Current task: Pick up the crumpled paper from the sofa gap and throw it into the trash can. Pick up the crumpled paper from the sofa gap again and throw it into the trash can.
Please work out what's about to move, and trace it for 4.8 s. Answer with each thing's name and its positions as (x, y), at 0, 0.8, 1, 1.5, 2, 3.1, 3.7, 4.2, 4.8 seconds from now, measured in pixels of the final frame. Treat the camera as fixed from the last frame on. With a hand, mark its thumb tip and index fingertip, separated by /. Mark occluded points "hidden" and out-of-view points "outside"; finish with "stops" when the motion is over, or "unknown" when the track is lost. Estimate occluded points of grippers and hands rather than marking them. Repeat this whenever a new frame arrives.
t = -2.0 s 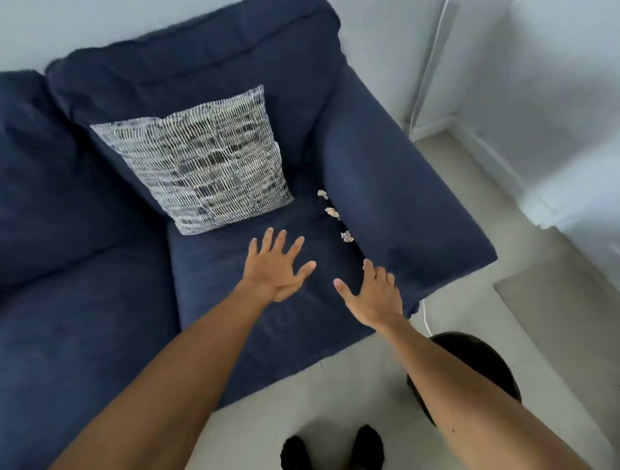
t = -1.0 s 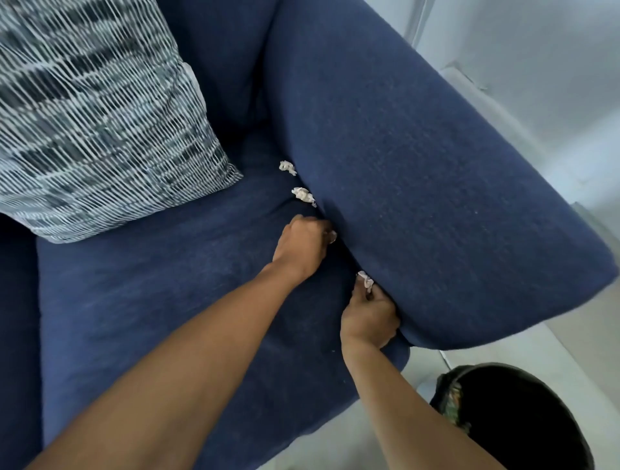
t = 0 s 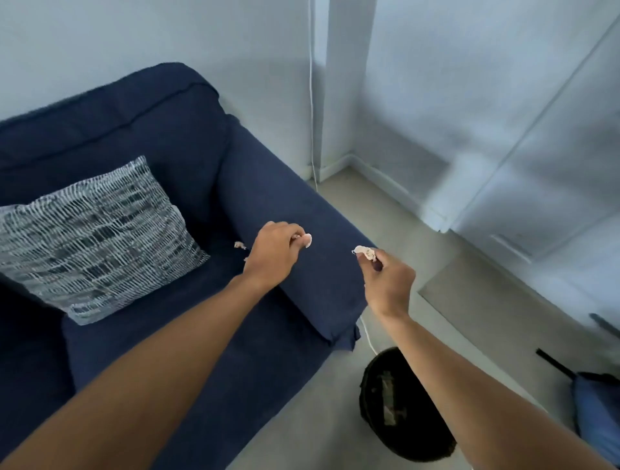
crumpled white paper: (365, 252) (471, 368) (454, 393) hidden hidden hidden hidden hidden hidden
crumpled white paper: (307, 239) (434, 344) (420, 370) (419, 380) hidden hidden hidden hidden hidden
left hand: (307, 236)/(304, 246) (436, 343)/(428, 346) (422, 367)/(415, 370) (420, 377)/(415, 378) (432, 384)/(420, 343) (411, 196)/(391, 156) (114, 192)/(86, 151) (132, 242)/(109, 211) (212, 251)/(204, 241)
right hand: (360, 253)/(359, 265) (468, 366)/(469, 381) (453, 394)/(454, 405) (443, 396)/(473, 387) (456, 385)/(485, 377) (475, 203)/(506, 178) (213, 170)/(256, 133) (194, 220)/(225, 185) (220, 257)/(242, 254)

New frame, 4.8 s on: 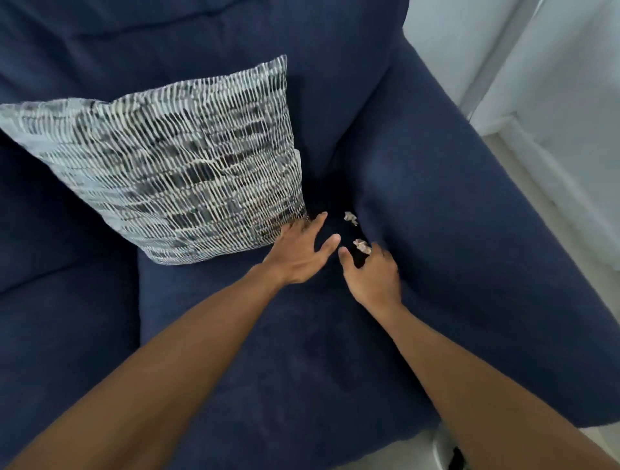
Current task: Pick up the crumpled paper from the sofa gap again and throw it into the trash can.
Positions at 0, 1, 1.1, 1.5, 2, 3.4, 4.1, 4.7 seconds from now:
crumpled white paper: (362, 246) (366, 249) (368, 248) (409, 210) outside outside hidden hidden
crumpled white paper: (351, 218) (349, 220) (349, 218) (361, 191) outside outside outside hidden
left hand: (336, 237)/(323, 212) (346, 217)/(346, 220) (345, 215)/(343, 220) (360, 186)/(358, 194) outside outside outside outside
right hand: (342, 247)/(367, 244) (360, 239)/(357, 245) (362, 238)/(359, 244) (404, 203)/(397, 219) outside outside outside outside

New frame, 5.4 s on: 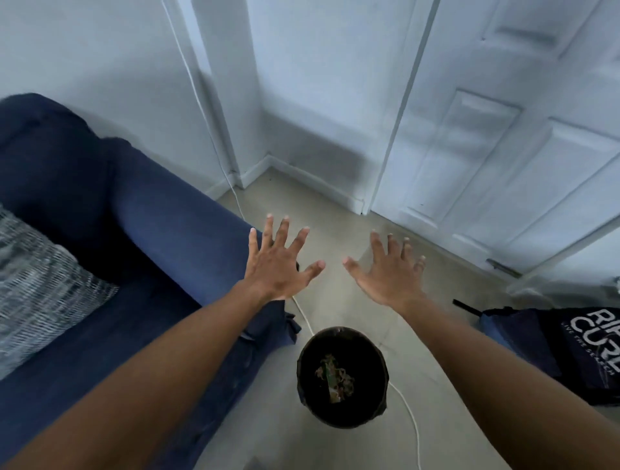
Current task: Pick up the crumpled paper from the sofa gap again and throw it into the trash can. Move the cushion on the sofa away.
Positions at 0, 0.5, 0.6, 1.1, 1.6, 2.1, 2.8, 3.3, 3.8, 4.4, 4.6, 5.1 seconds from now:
black-and-white patterned cushion: (39, 291) (39, 291) (39, 291) (39, 291) (39, 291) (39, 291) (15, 284) (46, 329) (114, 386) (143, 399) (140, 401) (131, 396)
left hand: (323, 261)/(305, 224) (127, 159)/(93, 115) (45, 149)/(2, 100) outside outside outside outside outside outside (23, 443)/outside (8, 429)/outside outside
right hand: (347, 257)/(376, 229) (187, 152)/(228, 110) (118, 135)/(171, 93) outside outside outside (0, 280)/(53, 244) outside/(62, 266) (71, 348)/(121, 315) (105, 358)/(145, 323) (90, 350)/(126, 312) (8, 322)/(42, 277)

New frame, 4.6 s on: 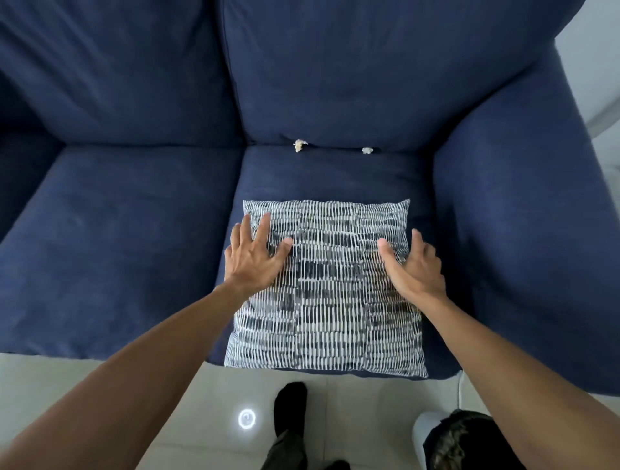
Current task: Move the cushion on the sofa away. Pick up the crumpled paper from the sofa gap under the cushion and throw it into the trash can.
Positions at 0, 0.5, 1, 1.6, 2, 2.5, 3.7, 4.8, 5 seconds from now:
black-and-white patterned cushion: (327, 285) (326, 269) stops
crumpled white paper: (299, 145) (299, 145) (299, 145) (299, 145) (300, 144) (300, 141) outside outside outside
crumpled white paper: (367, 150) (367, 150) (367, 150) (367, 150) (367, 150) (370, 147) outside outside outside
left hand: (289, 237)/(266, 212) (304, 156)/(279, 124) (310, 122)/(286, 91) (313, 144)/(298, 127) (303, 147)/(295, 150) (297, 143)/(293, 148) outside outside outside
right hand: (382, 240)/(417, 229) (381, 161)/(422, 137) (388, 124)/(429, 102) (361, 147)/(387, 147) (356, 146)/(367, 157) (365, 145)/(367, 158) unknown

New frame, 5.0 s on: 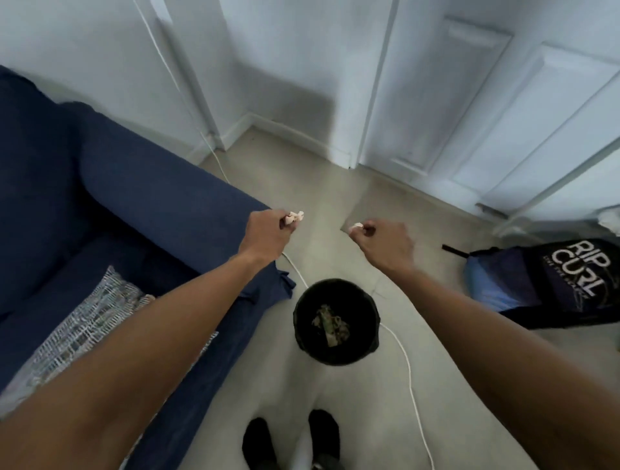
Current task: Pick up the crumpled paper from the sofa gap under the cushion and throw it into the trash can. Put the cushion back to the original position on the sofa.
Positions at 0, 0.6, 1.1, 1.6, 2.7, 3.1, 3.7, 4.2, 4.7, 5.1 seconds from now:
black-and-white patterned cushion: (92, 354) (92, 354) (92, 354) (92, 354) (92, 354) (92, 354) (92, 354) (92, 354) (130, 363) (118, 366)
crumpled white paper: (294, 217) (312, 291) (318, 301) hidden hidden hidden hidden hidden hidden hidden
crumpled white paper: (356, 226) (351, 300) hidden hidden hidden hidden hidden hidden hidden hidden
left hand: (295, 221)/(284, 232) (311, 294)/(304, 302) (321, 304)/(315, 308) (332, 312)/(310, 280) (212, 181)/(171, 143) outside outside (5, 421)/outside (43, 411)/(8, 431) (7, 416)/outside
right hand: (352, 225)/(359, 236) (348, 298)/(350, 304) (342, 305)/(366, 288) (347, 304)/(372, 287) (261, 162)/(299, 124) (38, 149)/(100, 94) outside (59, 349)/(88, 297) (100, 350)/(129, 298) (81, 348)/(112, 295)

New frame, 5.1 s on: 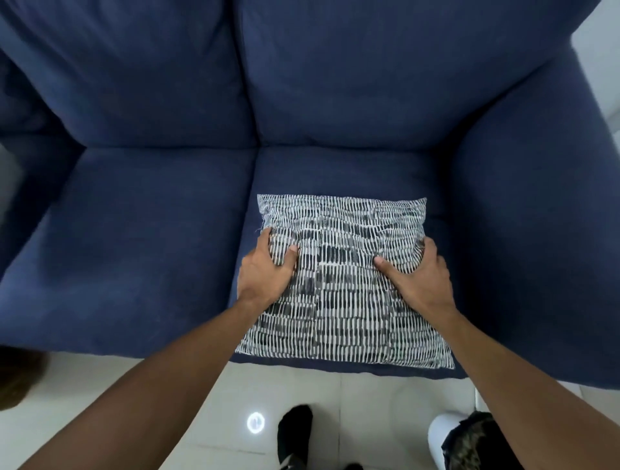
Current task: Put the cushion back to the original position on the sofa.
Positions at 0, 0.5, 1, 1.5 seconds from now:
black-and-white patterned cushion: (344, 278) (355, 191) (360, 111) (358, 115)
left hand: (294, 244)/(268, 225) (289, 159)/(253, 130) (299, 90)/(270, 63) (310, 118)/(282, 90)
right hand: (376, 258)/(424, 237) (405, 170)/(468, 135) (397, 112)/(457, 77) (382, 132)/(436, 103)

